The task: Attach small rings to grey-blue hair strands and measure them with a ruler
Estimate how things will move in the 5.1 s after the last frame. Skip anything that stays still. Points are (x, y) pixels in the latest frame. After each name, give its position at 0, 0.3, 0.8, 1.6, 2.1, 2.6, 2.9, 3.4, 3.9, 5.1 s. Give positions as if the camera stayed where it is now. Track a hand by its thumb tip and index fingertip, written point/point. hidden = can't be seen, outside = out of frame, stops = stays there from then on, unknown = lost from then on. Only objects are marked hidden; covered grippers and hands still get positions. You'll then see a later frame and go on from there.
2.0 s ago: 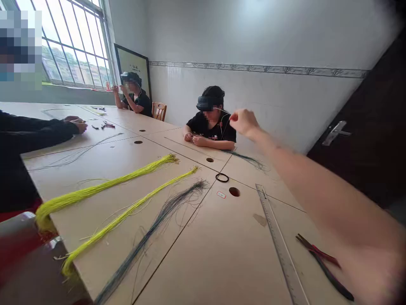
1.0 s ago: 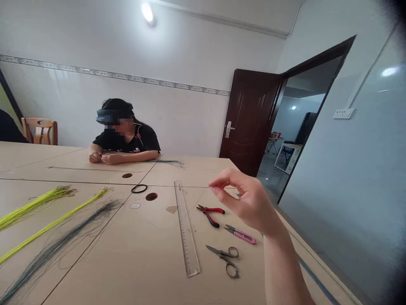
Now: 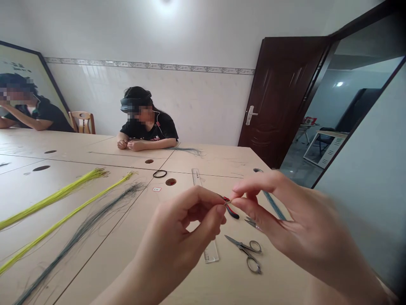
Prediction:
small metal ring on a thin strand: (227, 202) (226, 203) (224, 201) (224, 216) (223, 207) (220, 207) (223, 214) (225, 213) (222, 207) (224, 211)
left hand: (219, 207)/(225, 216) (211, 209)/(220, 215) (216, 205)/(221, 219) (222, 207)/(216, 225) (222, 208)/(219, 229) (223, 210)/(213, 232) (223, 215)/(218, 236) (225, 217)/(221, 239) (220, 215)/(215, 235) (219, 217)/(216, 237)
right hand: (238, 198)/(237, 194) (235, 202)/(232, 194) (235, 194)/(231, 189) (228, 220)/(231, 224) (227, 213)/(226, 218) (226, 216)/(224, 217) (228, 219)/(232, 225) (228, 213)/(229, 221) (229, 208)/(229, 213) (230, 212)/(230, 226)

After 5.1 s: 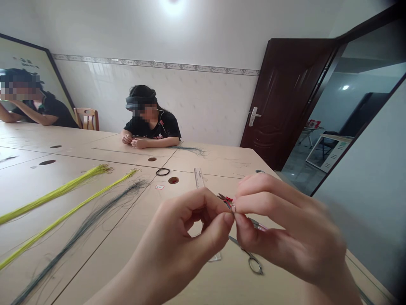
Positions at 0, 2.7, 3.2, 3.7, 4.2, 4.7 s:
clear plastic ruler: (204, 211) (204, 211) (212, 213) (215, 213) (269, 160) (285, 156)
small metal ring on a thin strand: (233, 209) (220, 192) (220, 193) (216, 191) (210, 201) (171, 187)
left hand: (227, 214)/(225, 234) (215, 199)/(216, 215) (215, 201)/(218, 216) (215, 197)/(220, 216) (205, 199)/(213, 215) (182, 189)/(185, 216)

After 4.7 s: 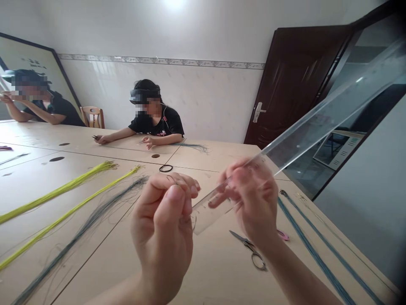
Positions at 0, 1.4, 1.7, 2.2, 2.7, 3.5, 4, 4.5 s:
clear plastic ruler: (292, 146) (326, 196) (328, 199) (329, 199) (329, 199) (204, 185) (195, 229) (188, 227)
small metal ring on a thin strand: (171, 180) (234, 198) (234, 199) (234, 199) (234, 199) (197, 189) (196, 190) (221, 203)
left hand: (182, 182)/(184, 208) (226, 199)/(229, 218) (227, 200)/(230, 214) (226, 200)/(231, 216) (226, 201)/(232, 217) (195, 192)/(205, 209) (194, 193)/(202, 211) (205, 206)/(216, 229)
right hand: (233, 172)/(233, 171) (281, 202)/(306, 202) (281, 200)/(292, 201) (281, 200)/(297, 202) (284, 200)/(302, 207) (203, 197)/(214, 203) (195, 210)/(204, 225) unknown

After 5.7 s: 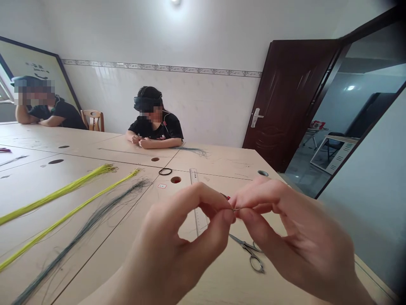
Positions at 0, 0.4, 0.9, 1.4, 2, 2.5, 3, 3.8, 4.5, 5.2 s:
small metal ring on a thin strand: (235, 209) (232, 212) (243, 226) (247, 229) (242, 223) (243, 221) (241, 223) (240, 226) stops
left hand: (221, 210)/(228, 222) (227, 202)/(226, 225) (228, 222)/(226, 239) (235, 221)/(236, 238) (226, 222)/(236, 234) (225, 220)/(228, 235) (231, 221)/(235, 239) (219, 222)/(233, 240) (216, 221)/(231, 242) (213, 221)/(229, 242)
right hand: (239, 216)/(236, 219) (245, 227)/(232, 221) (245, 218)/(240, 228) (251, 226)/(253, 238) (243, 212)/(245, 238) (241, 218)/(245, 233) (241, 215)/(241, 227) (241, 222)/(240, 228) (242, 223)/(242, 230) (247, 223)/(244, 229)

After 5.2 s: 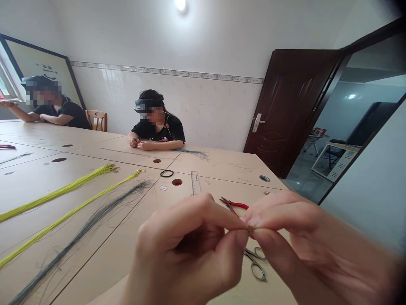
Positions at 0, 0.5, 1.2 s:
left hand: (222, 223)/(239, 245) (223, 222)/(239, 251) (241, 213)/(231, 239)
right hand: (257, 226)/(254, 232) (258, 232)/(251, 238) (247, 238)/(248, 243)

